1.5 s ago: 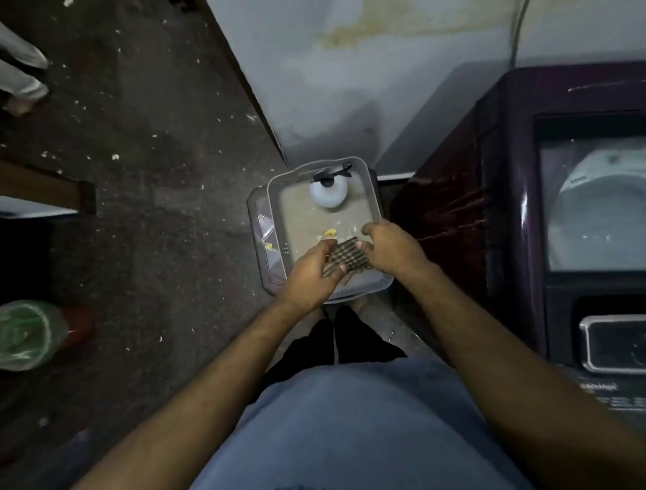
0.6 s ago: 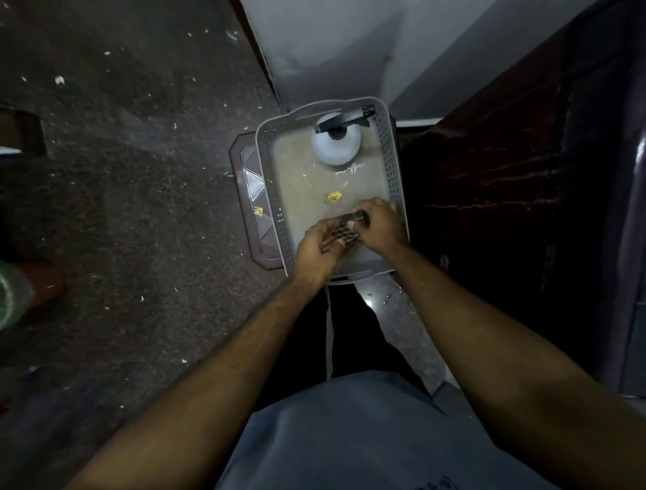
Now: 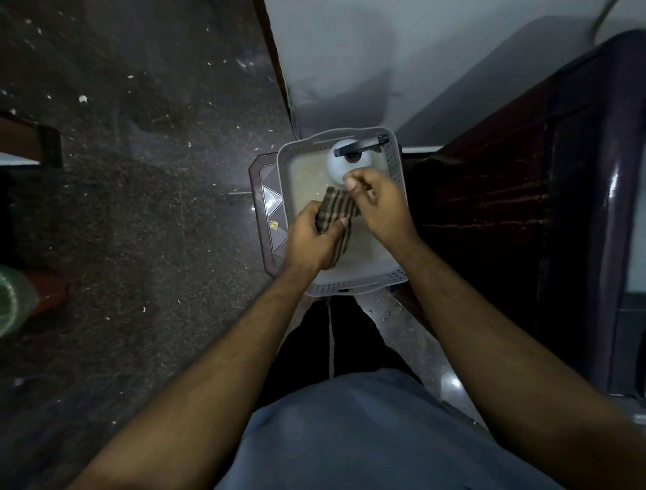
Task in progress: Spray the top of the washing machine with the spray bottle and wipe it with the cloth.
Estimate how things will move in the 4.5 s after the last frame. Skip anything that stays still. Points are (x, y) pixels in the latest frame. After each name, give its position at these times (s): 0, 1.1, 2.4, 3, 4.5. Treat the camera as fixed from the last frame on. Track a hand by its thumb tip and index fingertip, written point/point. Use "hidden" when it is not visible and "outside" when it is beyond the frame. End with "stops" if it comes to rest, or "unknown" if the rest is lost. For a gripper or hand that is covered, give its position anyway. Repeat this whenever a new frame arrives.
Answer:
brown plaid cloth: (337, 214) (341, 216) (403, 166) (571, 185) outside
white spray bottle with black trigger: (350, 161) (350, 161) (361, 164) (454, 225) (555, 283)
left hand: (344, 220)/(333, 217) (339, 203)/(332, 201) (369, 141)/(359, 134) (576, 155)/(532, 147) outside
right hand: (348, 181)/(345, 181) (355, 181)/(369, 189) (415, 154)/(405, 164) (612, 157)/(579, 158) outside

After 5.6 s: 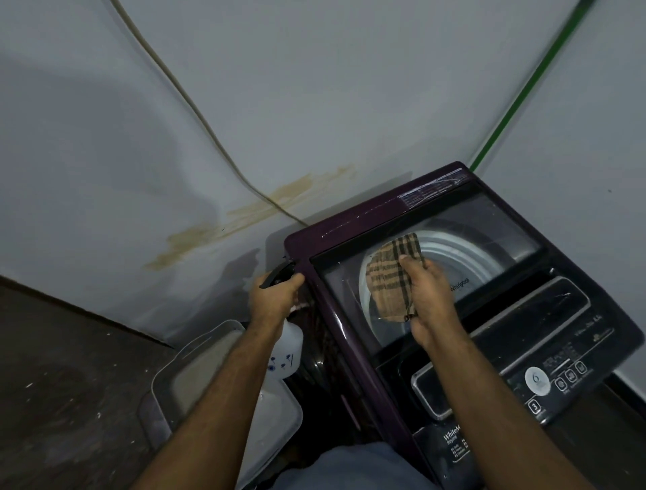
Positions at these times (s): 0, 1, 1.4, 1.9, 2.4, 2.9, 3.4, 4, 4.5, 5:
brown plaid cloth: (392, 277) (477, 262) (506, 249) (522, 242) (518, 233) (517, 247) (551, 263) (483, 259) (432, 261) (415, 266)
white spray bottle with black trigger: (286, 338) (381, 288) (406, 281) (426, 261) (420, 282) (426, 312) (461, 321) (394, 345) (333, 369) (320, 386)
left hand: (300, 279)/(298, 281) (413, 225)/(403, 222) (431, 220)/(420, 218) (456, 202)/(432, 197) (449, 228)/(427, 218) (466, 248)/(434, 239) (503, 263)/(481, 256) (431, 274)/(409, 269) (358, 300)/(352, 309) (356, 322)/(344, 332)
right hand: (401, 258)/(393, 258) (492, 244)/(481, 242) (523, 231)/(511, 228) (536, 226)/(526, 223) (531, 216)/(520, 213) (533, 231)/(522, 229) (568, 247)/(559, 242) (494, 242)/(487, 239) (441, 243)/(432, 242) (425, 248)/(416, 245)

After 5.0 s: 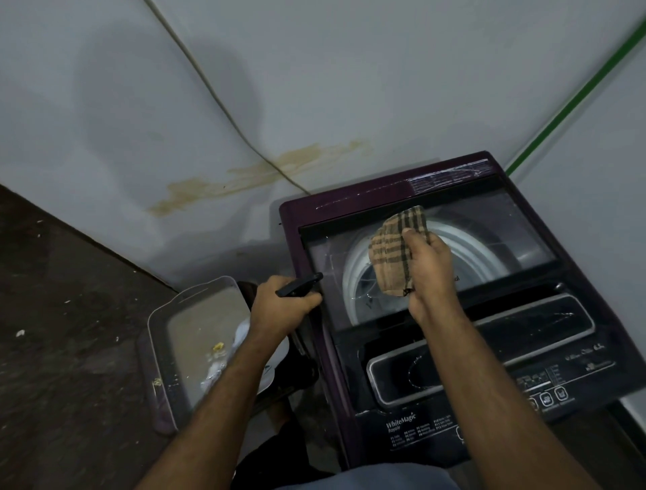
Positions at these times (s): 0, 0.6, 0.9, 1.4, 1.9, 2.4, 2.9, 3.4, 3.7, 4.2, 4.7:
brown plaid cloth: (394, 252) (411, 258) (434, 262) (483, 268) (510, 275) (522, 270) (467, 266) (395, 245) (377, 243) (363, 232) (324, 197)
white spray bottle with black trigger: (273, 349) (280, 360) (268, 341) (304, 325) (337, 320) (351, 309) (321, 310) (282, 366) (273, 360) (276, 310) (273, 286)
left hand: (322, 296)/(310, 304) (327, 311)/(318, 318) (344, 306)/(330, 316) (379, 287)/(369, 293) (428, 286)/(403, 270) (437, 269)/(414, 260) (400, 260)/(380, 251) (323, 294)/(314, 304) (308, 291)/(299, 307) (305, 229)/(305, 243) (294, 225)/(296, 231)
right hand: (407, 233)/(401, 230) (424, 242)/(417, 239) (449, 246)/(442, 242) (503, 253)/(494, 247) (530, 258)/(519, 252) (540, 254)/(532, 250) (482, 248)/(474, 244) (405, 232)/(401, 228) (383, 227)/(381, 224) (376, 216)/(367, 216) (326, 201)/(321, 184)

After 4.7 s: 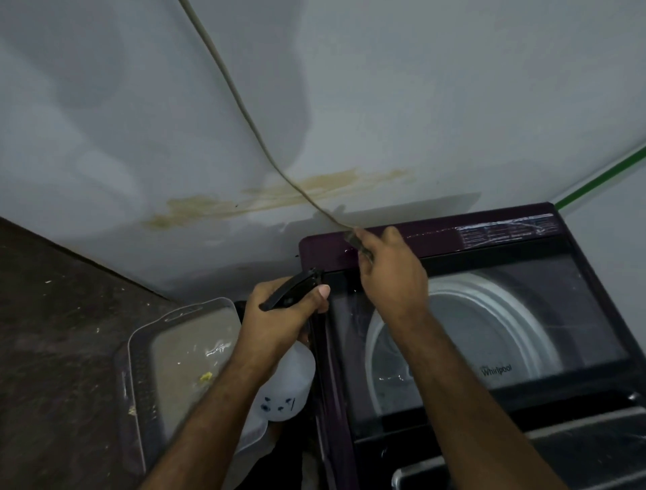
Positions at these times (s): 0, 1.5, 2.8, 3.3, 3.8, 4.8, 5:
brown plaid cloth: (359, 245) (346, 252) (344, 240) (433, 253) (413, 231) (471, 244) (459, 222)
white spray bottle with black trigger: (289, 368) (288, 376) (295, 383) (335, 386) (356, 377) (374, 353) (389, 351)
left hand: (323, 285)/(324, 294) (320, 285)/(322, 296) (338, 285)/(331, 302) (388, 286)/(376, 307) (410, 270)/(401, 297) (420, 279)/(412, 284) (441, 276)/(430, 288)
right hand: (362, 250)/(358, 226) (348, 261)/(338, 248) (326, 248)/(325, 238) (431, 263)/(428, 247) (407, 245)/(402, 228) (472, 253)/(471, 235) (457, 231)/(454, 216)

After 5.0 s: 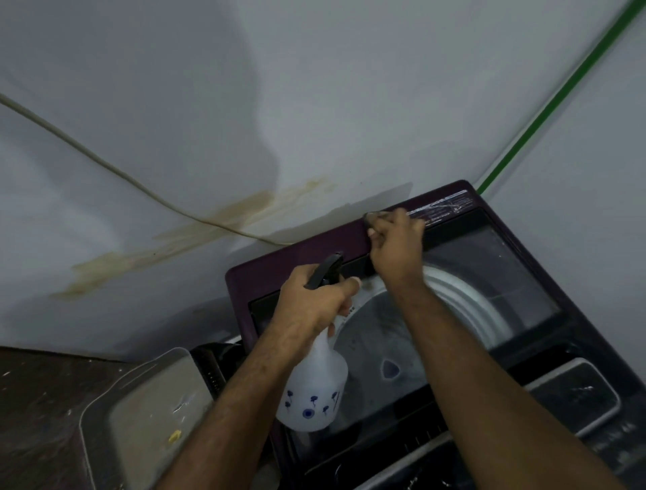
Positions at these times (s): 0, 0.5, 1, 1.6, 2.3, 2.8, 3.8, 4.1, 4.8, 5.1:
brown plaid cloth: (376, 219) (398, 213) (407, 230) (459, 202) (427, 204) (390, 233) (246, 276) (285, 289) (292, 299) (307, 318)
white spray bottle with black trigger: (315, 370) (359, 359) (400, 344) (436, 335) (427, 328) (306, 390) (194, 443) (185, 476) (212, 486) outside
left hand: (353, 280)/(346, 294) (389, 275)/(384, 280) (433, 257)/(424, 259) (474, 245)/(456, 238) (470, 236)/(452, 239) (343, 282)/(343, 306) (233, 323)/(236, 342) (230, 357)/(229, 380) (259, 392)/(245, 412) (246, 391)/(235, 414)
right hand: (375, 229)/(370, 215) (395, 224)/(388, 211) (403, 250)/(393, 230) (467, 210)/(460, 196) (428, 210)/(415, 203) (392, 237)/(385, 224) (243, 290)/(238, 276) (293, 295)/(279, 282) (294, 313)/(288, 295) (316, 328)/(297, 314)

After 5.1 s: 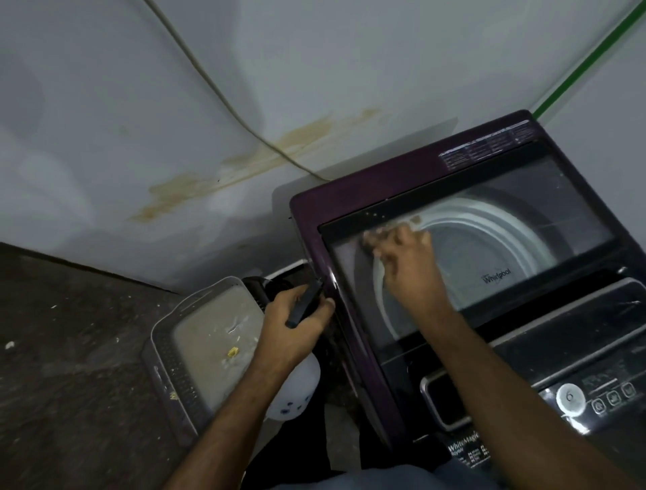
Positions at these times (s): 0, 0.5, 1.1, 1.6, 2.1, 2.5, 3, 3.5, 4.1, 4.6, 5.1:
brown plaid cloth: (376, 240) (360, 258) (415, 203) (435, 193) (509, 182) (514, 175) (528, 147) (528, 169) (594, 187) (598, 215) (583, 228)
white spray bottle with black trigger: (298, 378) (308, 382) (360, 357) (421, 335) (460, 312) (478, 312) (511, 291) (558, 299) (576, 305) (588, 348) (539, 362)
left hand: (329, 299)/(320, 318) (333, 297)/(332, 312) (422, 278)/(401, 288) (463, 247)/(454, 258) (488, 238)/(479, 240) (522, 224)/(494, 227) (559, 204)/(528, 211) (617, 214)/(593, 219) outside/(618, 225) (630, 275)/(638, 280) (594, 290)/(582, 290)
right hand: (385, 249)/(364, 237) (364, 276)/(340, 271) (414, 217)/(404, 199) (421, 201)/(418, 196) (510, 186)/(500, 177) (514, 181)/(505, 168) (531, 157)/(533, 138) (531, 178)/(522, 162) (603, 192)/(591, 179) (597, 226)/(586, 209) (583, 237)/(572, 220)

